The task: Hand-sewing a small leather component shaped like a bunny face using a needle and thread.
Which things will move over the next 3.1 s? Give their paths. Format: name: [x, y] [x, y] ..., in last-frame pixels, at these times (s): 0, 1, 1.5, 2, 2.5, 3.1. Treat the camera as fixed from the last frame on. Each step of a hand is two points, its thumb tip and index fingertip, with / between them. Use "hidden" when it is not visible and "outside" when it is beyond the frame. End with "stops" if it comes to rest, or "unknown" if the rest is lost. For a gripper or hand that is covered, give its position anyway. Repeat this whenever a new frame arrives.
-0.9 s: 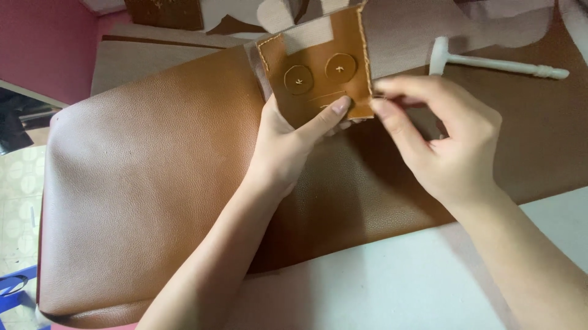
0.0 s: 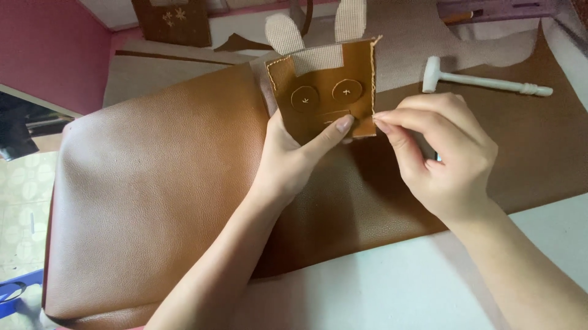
brown leather bunny face piece: [325, 89] [315, 87] [294, 75] [308, 79] [323, 89] [312, 87]
sewing needle with thread: [375, 117] [373, 119] [372, 115] [375, 105] [371, 113] [363, 121]
left hand: [347, 120]/[342, 106] [339, 121]/[336, 98] [322, 106]/[324, 87] [338, 110]/[328, 92] [348, 118]/[336, 89] [345, 116]/[332, 92]
right hand: [385, 113]/[383, 116] [386, 117]/[383, 120] [378, 113]/[377, 113] [383, 120]/[377, 111] [377, 115]/[374, 118] [370, 129]/[365, 126]

